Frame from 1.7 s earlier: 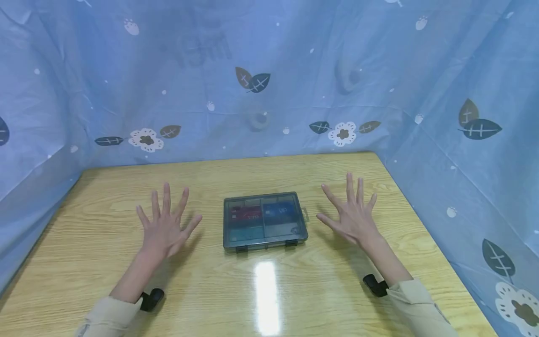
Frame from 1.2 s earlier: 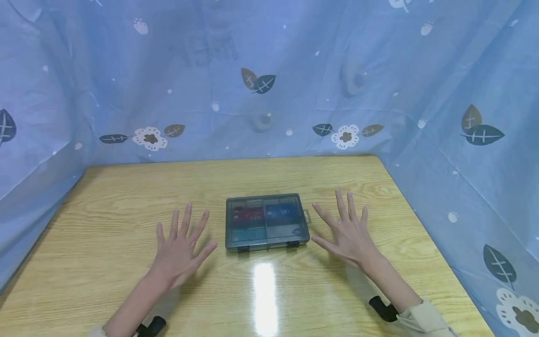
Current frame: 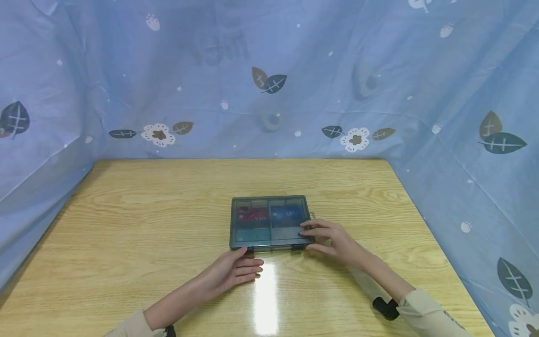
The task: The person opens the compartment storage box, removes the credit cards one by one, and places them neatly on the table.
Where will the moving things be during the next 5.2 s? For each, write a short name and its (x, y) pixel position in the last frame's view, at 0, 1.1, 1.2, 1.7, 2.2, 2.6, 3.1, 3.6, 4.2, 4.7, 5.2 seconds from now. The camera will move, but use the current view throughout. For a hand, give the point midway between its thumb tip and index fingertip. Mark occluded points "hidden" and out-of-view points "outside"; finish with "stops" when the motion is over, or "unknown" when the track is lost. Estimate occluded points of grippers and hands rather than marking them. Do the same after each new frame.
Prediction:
left hand: (252, 253) (255, 253) (255, 252) (260, 265) (291, 255) (304, 248) (309, 246) (309, 249) (308, 253) (296, 266) (246, 238)

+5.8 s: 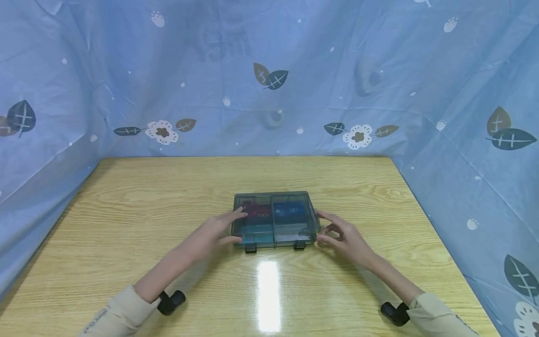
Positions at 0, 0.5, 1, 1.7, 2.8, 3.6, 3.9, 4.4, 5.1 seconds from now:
translucent gray compartment box with hinged lid: (275, 219) (275, 218) (272, 208) stops
left hand: (247, 227) (239, 209) (238, 167) (239, 164) (239, 175) (234, 178) (227, 187) (226, 205) (237, 231)
right hand: (319, 228) (317, 237) stops

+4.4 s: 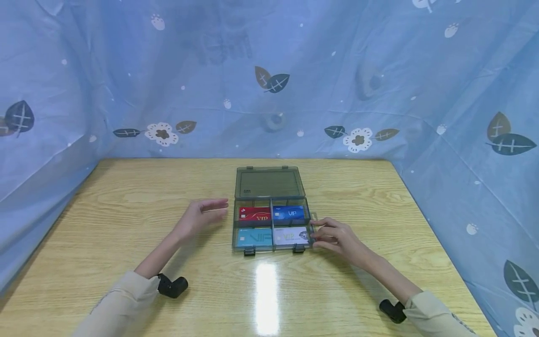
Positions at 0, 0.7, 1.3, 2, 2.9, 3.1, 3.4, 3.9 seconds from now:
left hand: (226, 208) (237, 235) (243, 237) (242, 244) (243, 236) (243, 234) (246, 231) (254, 231)

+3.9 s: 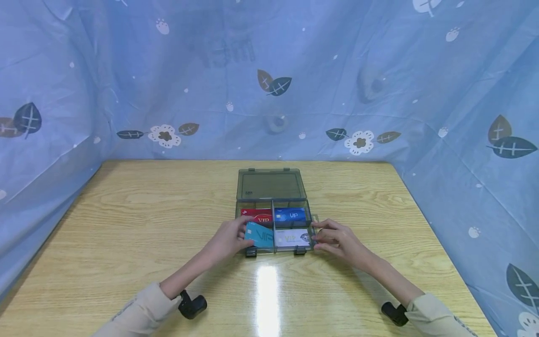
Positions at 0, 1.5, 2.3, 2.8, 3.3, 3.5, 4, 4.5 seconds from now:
turquoise VIP card: (259, 235) (235, 221) (210, 213) (203, 208) (206, 195) (209, 194) (209, 195) (212, 197)
left hand: (255, 232) (226, 219) (201, 212) (194, 208) (197, 194) (200, 193) (201, 193) (206, 196)

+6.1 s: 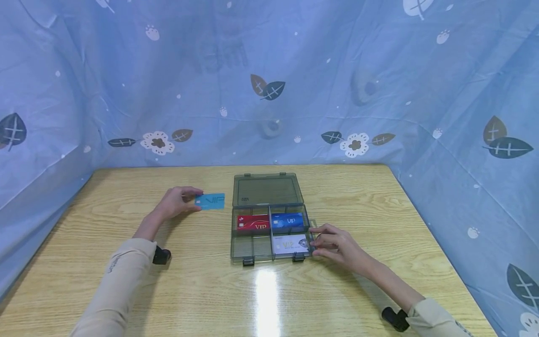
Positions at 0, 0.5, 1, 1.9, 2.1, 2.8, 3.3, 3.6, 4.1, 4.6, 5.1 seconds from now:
left hand: (202, 201) (198, 201) (197, 200) (199, 194) (216, 206) (248, 232) (273, 241) (280, 241) (281, 251) stops

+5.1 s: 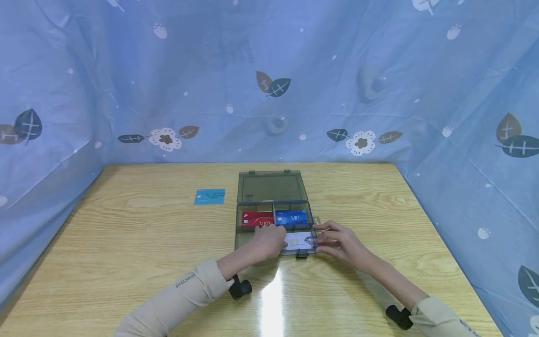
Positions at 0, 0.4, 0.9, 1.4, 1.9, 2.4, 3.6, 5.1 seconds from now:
white VIP card: (296, 241) (296, 241) (296, 240) (297, 240) (298, 237) (298, 237) (289, 234) (230, 224)
left hand: (284, 248) (285, 238) (285, 235) (283, 239) (287, 230) (295, 233) (281, 233) (216, 221)

